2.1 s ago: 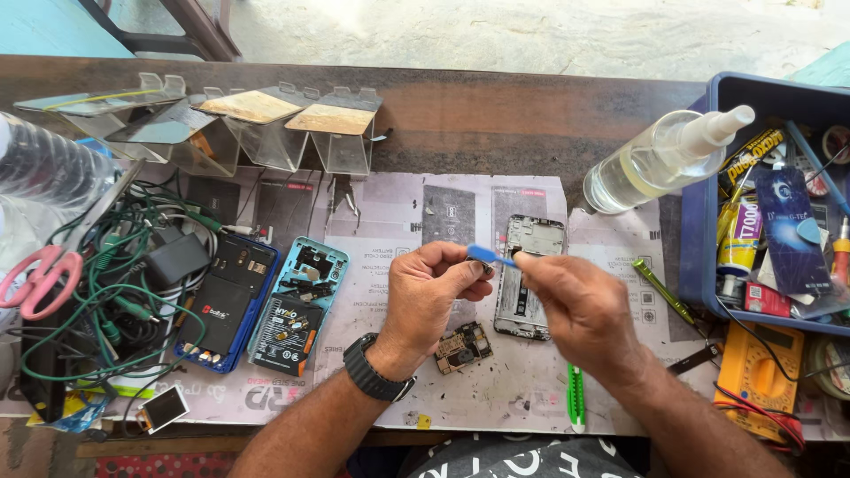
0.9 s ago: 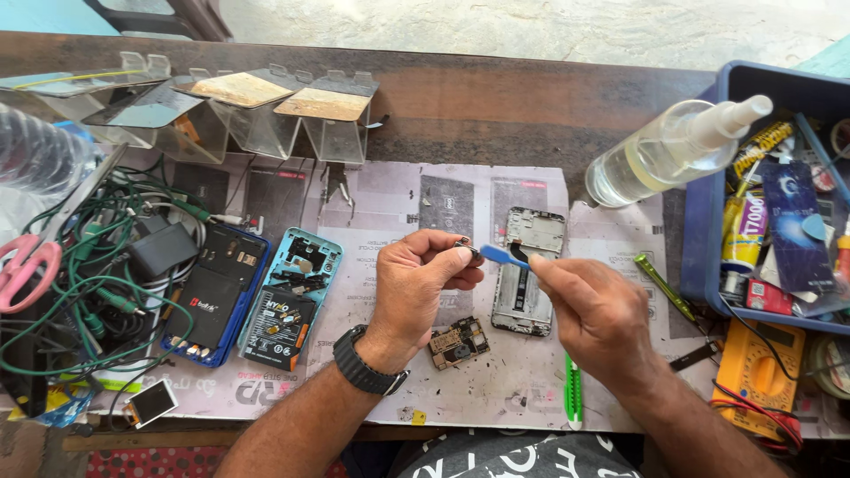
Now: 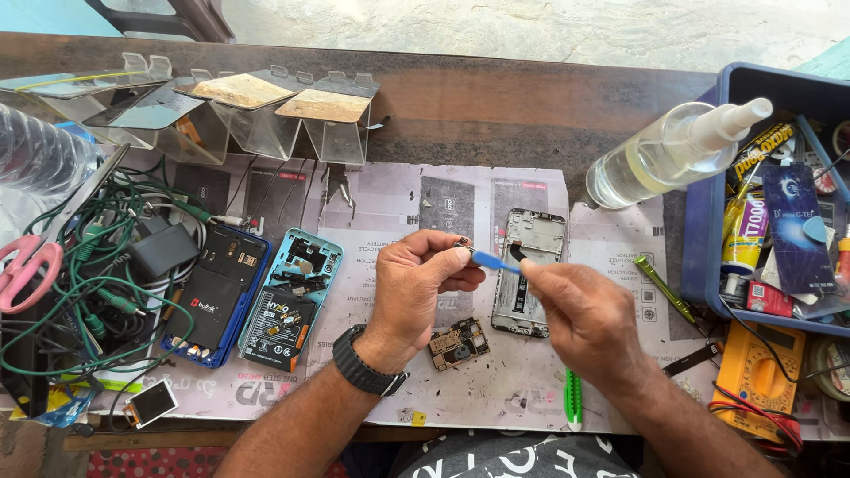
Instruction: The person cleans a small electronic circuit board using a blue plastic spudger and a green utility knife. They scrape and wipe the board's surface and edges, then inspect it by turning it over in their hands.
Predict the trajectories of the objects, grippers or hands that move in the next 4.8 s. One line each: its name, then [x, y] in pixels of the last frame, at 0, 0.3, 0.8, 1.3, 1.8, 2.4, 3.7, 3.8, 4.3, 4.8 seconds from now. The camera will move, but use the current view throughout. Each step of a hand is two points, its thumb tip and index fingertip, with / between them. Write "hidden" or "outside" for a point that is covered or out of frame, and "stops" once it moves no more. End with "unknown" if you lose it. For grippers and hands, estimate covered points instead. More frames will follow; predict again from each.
blue toothbrush: [497, 263] [505, 255] [494, 254] [492, 256] [497, 249] [491, 249] [506, 262] [499, 254] [502, 261] [514, 261]
tiny dark phone component: [467, 247] [473, 250] [487, 264] [486, 267] [484, 259] [485, 259] [474, 248] [472, 247] [476, 249] [480, 250]
left hand: [460, 250]/[467, 245] [468, 252]/[475, 249] [476, 255]/[481, 253] [477, 254]/[482, 252] [476, 255]/[482, 247] [475, 256]/[480, 252] [468, 250]/[474, 245] [472, 252]/[479, 249] [478, 255]/[485, 247] [470, 252]/[475, 245]
right hand: [537, 286]/[526, 263] [539, 281]/[531, 257] [532, 278]/[524, 256] [528, 271]/[517, 249] [548, 277]/[529, 249] [532, 275]/[520, 251] [550, 285]/[536, 259] [540, 283]/[528, 259] [545, 283]/[537, 260] [554, 293]/[541, 268]

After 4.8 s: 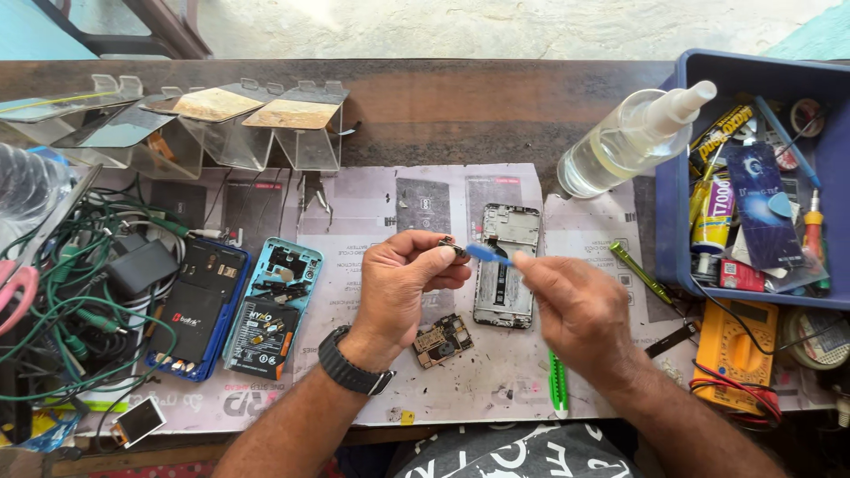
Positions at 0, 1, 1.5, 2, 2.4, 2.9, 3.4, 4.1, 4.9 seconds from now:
blue toothbrush: [491, 256] [519, 265] stops
phone circuit board: [442, 340] [442, 340] [442, 340] [442, 340] [442, 340] [442, 340] [446, 337] [459, 322] [460, 318]
tiny dark phone component: [456, 248] [450, 249] [448, 257] [471, 268] [480, 289] [516, 267] [507, 289] [478, 310] [464, 301]
left hand: [446, 251]/[451, 243] [449, 250]/[453, 238] [447, 257]/[451, 248] [467, 277]/[472, 264] [476, 300]/[482, 286] [441, 358]/[417, 320] [440, 361]/[423, 331] [449, 323]/[456, 311] [445, 317]/[454, 301]
right hand: [531, 286]/[515, 262] [563, 340]/[576, 308] [491, 334]/[496, 306] [486, 296]/[481, 270] [497, 283]/[494, 280] [525, 276]/[509, 265] [520, 290]/[504, 287] [488, 315]/[482, 308] [476, 312]/[472, 305]

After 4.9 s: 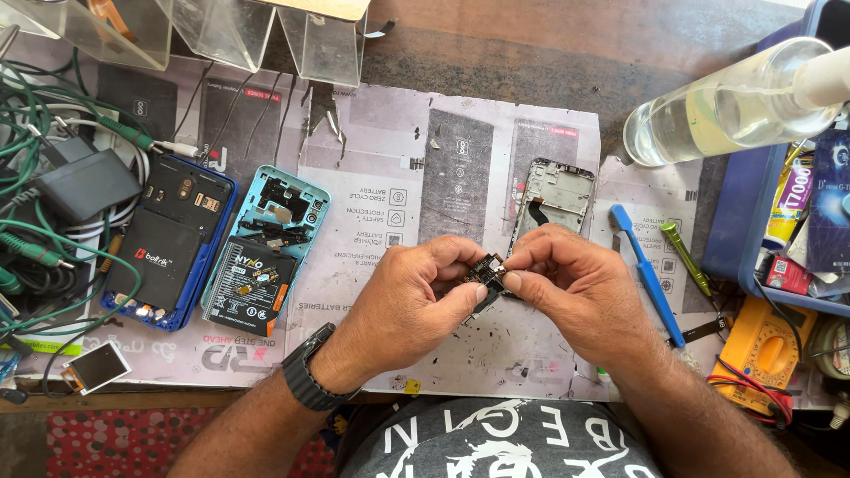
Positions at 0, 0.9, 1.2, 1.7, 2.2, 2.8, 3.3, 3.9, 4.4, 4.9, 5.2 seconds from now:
left hand: [483, 291]/[492, 271] [471, 266]/[487, 268] [479, 287]/[490, 268] [476, 281]/[483, 273] [474, 283]/[487, 277] [480, 281]/[492, 270] [482, 293]/[497, 268] [481, 286]/[492, 266] [481, 281]/[492, 265] [477, 277]/[484, 270] [474, 276]/[482, 274]
right hand: [512, 283]/[508, 275] [509, 279]/[510, 264] [510, 279]/[512, 263] [510, 284]/[509, 261] [504, 277]/[501, 247] [505, 277]/[502, 252] [510, 279]/[508, 245] [509, 278]/[509, 243] [509, 276]/[510, 245] [502, 286]/[498, 253] [497, 287]/[495, 254]

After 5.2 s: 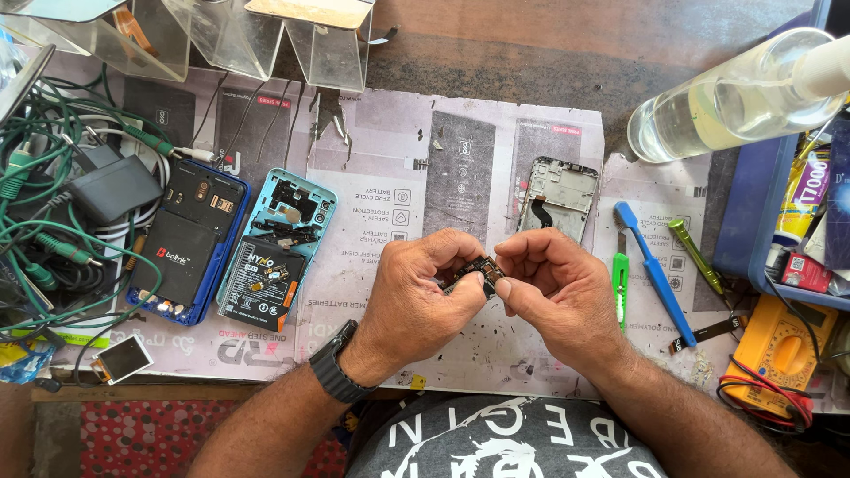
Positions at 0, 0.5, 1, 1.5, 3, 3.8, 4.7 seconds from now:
left hand: [479, 275]/[487, 273] [478, 276]/[484, 279] [476, 272]/[483, 273] [471, 270]/[478, 267] [485, 279]/[493, 257] [488, 283]/[494, 263] [482, 274]/[483, 258]
right hand: [503, 286]/[501, 254] [500, 286]/[496, 256] [498, 287]/[494, 256] [508, 296]/[495, 257] [511, 270]/[501, 263] [508, 273]/[502, 273] [523, 272]/[510, 257]

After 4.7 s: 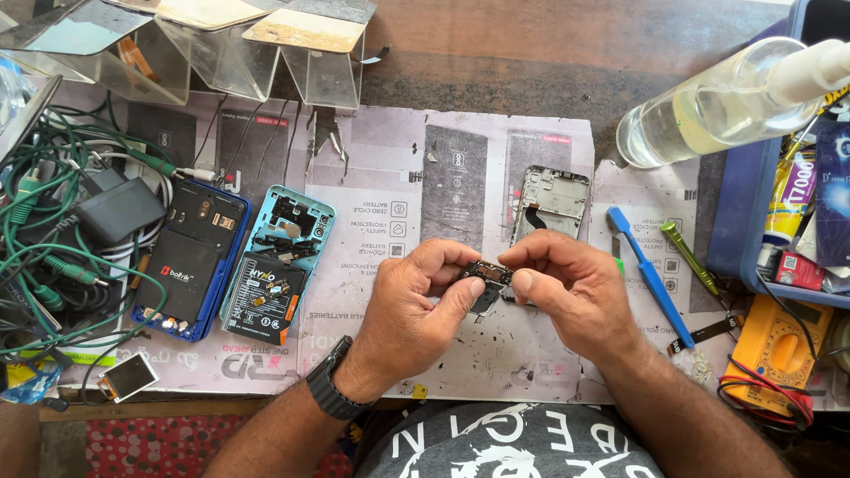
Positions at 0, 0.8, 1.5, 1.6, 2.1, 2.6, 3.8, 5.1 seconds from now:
right hand: [519, 278]/[505, 264] [503, 292]/[496, 279] [503, 285]/[497, 280] [503, 285]/[496, 283] [506, 283]/[499, 282] [508, 282]/[500, 281] [511, 281]/[501, 283] [517, 275]/[509, 282]

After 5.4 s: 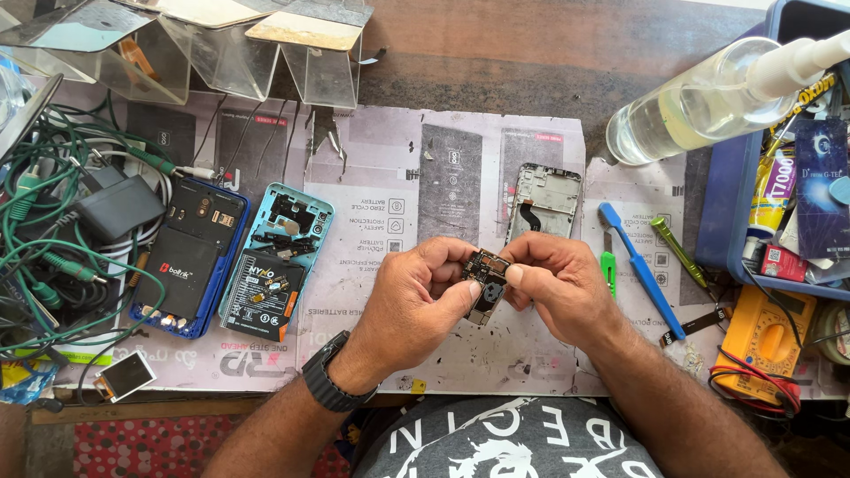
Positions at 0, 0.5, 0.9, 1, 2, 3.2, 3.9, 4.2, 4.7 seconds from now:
phone circuit board: [486, 284] [484, 288] [481, 292] [483, 293] [488, 292] [475, 262] [493, 257] [497, 250] [496, 264]
left hand: [472, 287]/[483, 265] [474, 272]/[482, 274] [477, 274]/[482, 286] [478, 275]/[482, 288] [477, 277]/[482, 284] [459, 255]/[479, 247] [473, 281]/[479, 242] [477, 284]/[480, 245] [474, 283]/[483, 253]
right hand: [515, 273]/[501, 273] [506, 278]/[500, 285] [501, 277]/[494, 285] [502, 277]/[494, 286] [507, 279]/[496, 275] [506, 294]/[502, 268] [515, 281]/[520, 226] [515, 269]/[514, 227] [520, 272]/[517, 247]

